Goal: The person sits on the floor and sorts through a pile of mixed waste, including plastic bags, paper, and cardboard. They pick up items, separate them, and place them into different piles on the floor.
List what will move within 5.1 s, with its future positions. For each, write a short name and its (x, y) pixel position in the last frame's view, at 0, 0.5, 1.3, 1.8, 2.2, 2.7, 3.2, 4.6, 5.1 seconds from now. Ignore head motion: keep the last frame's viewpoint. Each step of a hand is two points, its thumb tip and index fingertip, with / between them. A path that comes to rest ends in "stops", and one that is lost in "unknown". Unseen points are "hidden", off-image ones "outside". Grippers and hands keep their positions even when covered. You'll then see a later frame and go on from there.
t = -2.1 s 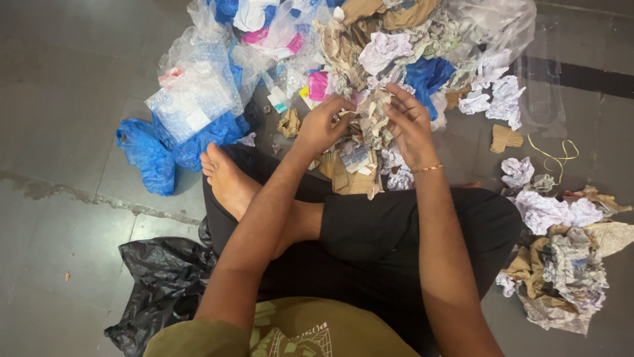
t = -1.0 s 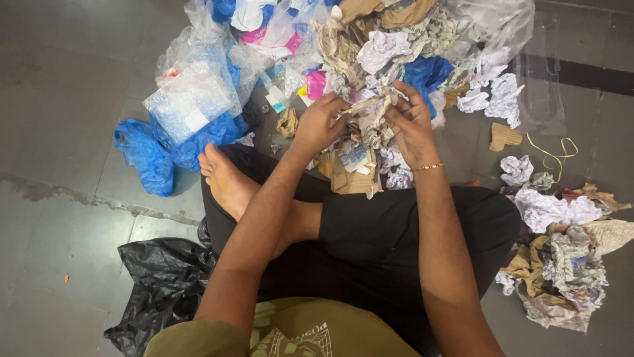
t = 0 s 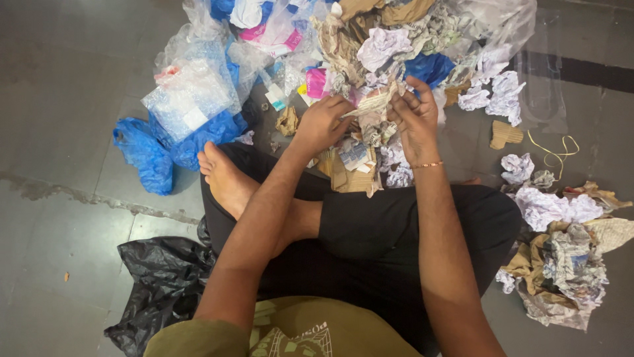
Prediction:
crumpled beige newspaper scrap: (375, 111) (377, 114) (360, 120) (530, 108) (555, 180) (581, 256) (565, 255) stops
small brown cardboard piece: hidden hidden hidden (331, 132) (331, 132) (335, 131) (335, 135) (360, 109) (357, 113)
left hand: (351, 120)/(351, 111) (350, 117)/(353, 110) (356, 126)/(348, 101) (328, 96)/(329, 88) (324, 101)/(324, 96) (339, 129)/(328, 118) (333, 122)/(327, 112) (356, 116)/(356, 102) (350, 110)/(350, 101)
right hand: (397, 100)/(408, 80) (385, 104)/(404, 78) (366, 125)/(365, 115) (528, 111)/(551, 109) (577, 245)/(585, 250) (572, 254)/(592, 262) (440, 109)/(442, 106) (369, 119)/(384, 101) (364, 125)/(372, 107)

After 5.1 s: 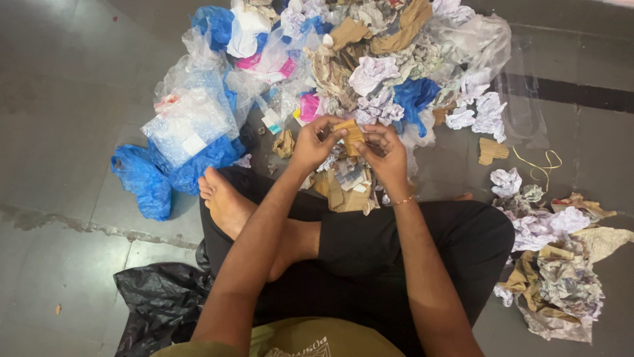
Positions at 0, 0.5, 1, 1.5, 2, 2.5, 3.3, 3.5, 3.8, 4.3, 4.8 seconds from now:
right hand: (358, 146)/(365, 129) (360, 143)/(363, 131) (358, 144)/(362, 132) (356, 146)/(365, 132) (354, 147)/(363, 132) (354, 149)/(360, 135) (354, 146)/(355, 142) (353, 147)/(354, 142) (352, 147)/(354, 143) (351, 148)/(353, 146) (356, 142)/(354, 140)

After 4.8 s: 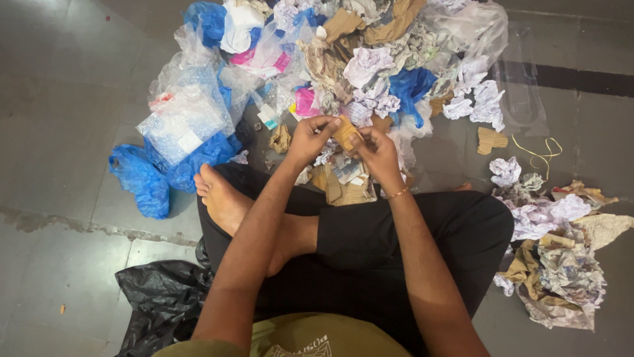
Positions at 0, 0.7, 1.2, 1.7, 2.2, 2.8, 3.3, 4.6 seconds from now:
small brown cardboard piece: (346, 134) (347, 136) (496, 133) (553, 257) stops
newspaper piece with red print: hidden hidden (368, 146) (368, 146) (370, 147) (374, 118) (365, 125) (372, 131)
left hand: (338, 123)/(342, 125) (339, 127)/(340, 128) (320, 110)/(331, 114) (318, 110)/(329, 115) (321, 113)/(330, 116) (357, 140)/(354, 117) (341, 135)/(344, 117) (339, 129)/(341, 114)
right hand: (353, 138)/(352, 136) (354, 138)/(354, 138) (495, 142)/(519, 138) (574, 274)/(595, 276) (371, 163)/(366, 136) (389, 118)/(391, 107) (372, 123)/(382, 125) (392, 115)/(396, 112)

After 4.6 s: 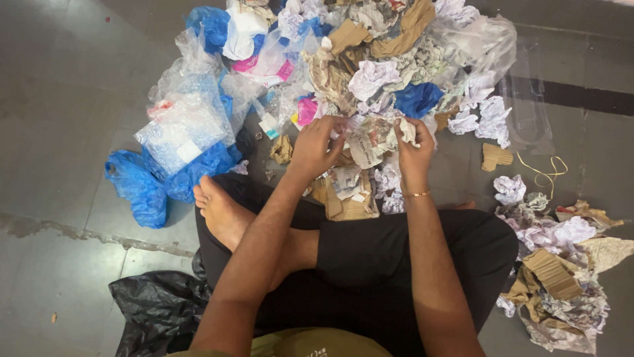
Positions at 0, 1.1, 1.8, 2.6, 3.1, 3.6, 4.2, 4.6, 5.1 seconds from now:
left hand: (342, 138)/(344, 123) (333, 145)/(340, 128) (332, 146)/(336, 132) (334, 145)/(341, 126) (335, 136)/(353, 117) (374, 169)/(377, 150) (373, 166)/(377, 149) (374, 164)/(381, 141) (391, 189)/(402, 148)
right hand: (396, 124)/(399, 121) (417, 121)/(420, 124) (420, 120)/(413, 126) (423, 120)/(416, 124) (382, 138)/(377, 117) (392, 128)/(379, 130) (372, 145)/(352, 139) (370, 140)/(347, 127) (396, 144)/(362, 120)

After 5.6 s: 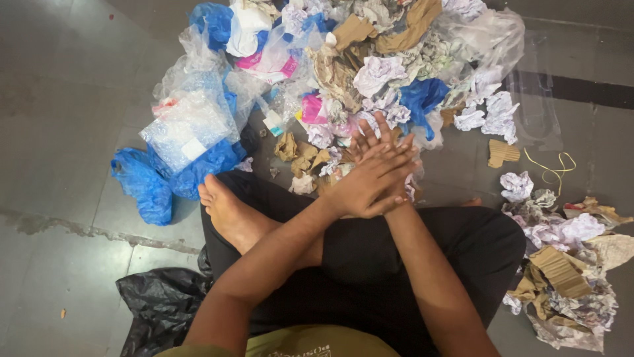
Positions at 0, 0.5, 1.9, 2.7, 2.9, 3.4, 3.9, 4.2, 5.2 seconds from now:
left hand: (401, 200)/(415, 162) (376, 162)/(386, 139) (393, 183)/(403, 147) (372, 148)/(372, 116) (361, 137)/(363, 110) (376, 151)/(385, 127) (377, 161)/(395, 138) (372, 158)/(395, 135) (360, 137)/(360, 114)
right hand: (393, 149)/(376, 122) (359, 144)/(336, 129) (405, 137)/(374, 111) (373, 134)/(341, 124) (374, 134)/(347, 129) (400, 131)/(365, 111) (407, 131)/(370, 109) (399, 131)/(362, 112) (370, 138)/(351, 131)

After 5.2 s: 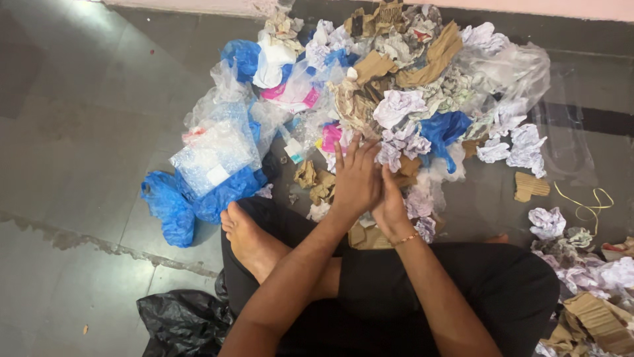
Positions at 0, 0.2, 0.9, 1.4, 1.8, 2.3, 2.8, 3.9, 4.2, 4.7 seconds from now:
newspaper piece with red print: hidden hidden (390, 187) (396, 185) (394, 189) (425, 178) (452, 168) (599, 261) outside hidden
left hand: (378, 167)/(377, 145) (383, 166)/(383, 149) (381, 168)/(384, 152) (394, 182)/(396, 160) (402, 195)/(404, 162) (394, 174)/(395, 147) (373, 157)/(366, 132) (349, 153)/(353, 145) (366, 168)/(371, 156) (384, 169)/(384, 160)
right hand: (387, 168)/(368, 160) (391, 166)/(373, 164) (405, 163)/(397, 158) (410, 165)/(413, 162) (407, 164)/(375, 152) (402, 160)/(376, 153) (460, 172)/(456, 166) (618, 303)/(628, 303) (632, 293)/outside (417, 168)/(419, 157)

